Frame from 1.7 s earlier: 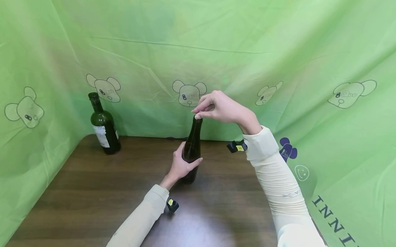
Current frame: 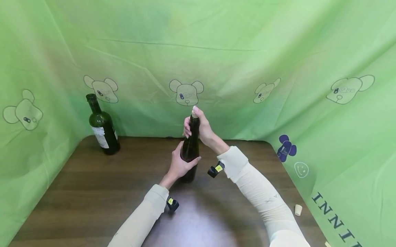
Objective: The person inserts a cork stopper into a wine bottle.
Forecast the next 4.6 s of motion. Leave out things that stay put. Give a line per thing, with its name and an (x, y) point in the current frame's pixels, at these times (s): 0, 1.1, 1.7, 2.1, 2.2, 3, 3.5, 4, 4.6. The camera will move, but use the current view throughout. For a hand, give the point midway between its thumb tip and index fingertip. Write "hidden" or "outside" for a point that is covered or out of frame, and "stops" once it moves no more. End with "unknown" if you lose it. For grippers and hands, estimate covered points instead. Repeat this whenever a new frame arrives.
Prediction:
unlabeled green wine bottle: (191, 149) (190, 149) (190, 150) (189, 150) (190, 150) (190, 149) (190, 150) (210, 151) (258, 140)
beige cork stopper: (194, 114) (193, 114) (194, 113) (193, 113) (193, 113) (194, 112) (196, 112) (222, 113) (279, 105)
left hand: (200, 151) (199, 150) (199, 150) (199, 150) (199, 150) (199, 150) (199, 150) (181, 161) (110, 147)
right hand: (194, 119) (195, 119) (197, 118) (195, 118) (194, 118) (195, 118) (191, 121) (213, 123) (269, 113)

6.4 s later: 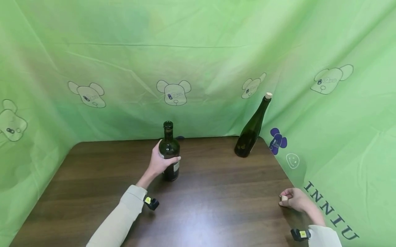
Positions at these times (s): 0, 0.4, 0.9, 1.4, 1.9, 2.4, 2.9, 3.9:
green wine bottle with white label: (170, 154) (174, 155) (175, 154) (178, 154) stops
beige cork stopper: (284, 200) (247, 176) (199, 125) (179, 121) stops
left hand: (179, 151) (184, 152) (185, 151) (188, 151) stops
right hand: (286, 202) (250, 176) (202, 124) (181, 119) (181, 119) (179, 121) stops

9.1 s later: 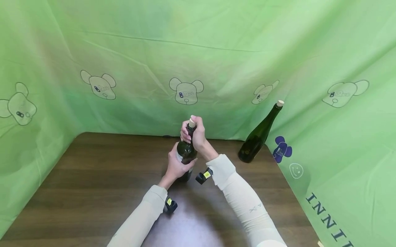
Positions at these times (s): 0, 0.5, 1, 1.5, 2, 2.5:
green wine bottle with white label: (186, 154) (186, 155) (186, 154) (186, 154) (189, 158) (212, 157)
beige cork stopper: (192, 123) (191, 125) (192, 124) (192, 124) (196, 128) (223, 127)
left hand: (195, 153) (196, 152) (196, 152) (196, 153) (198, 157) (204, 167)
right hand: (193, 125) (192, 126) (193, 125) (195, 126) (198, 129) (225, 127)

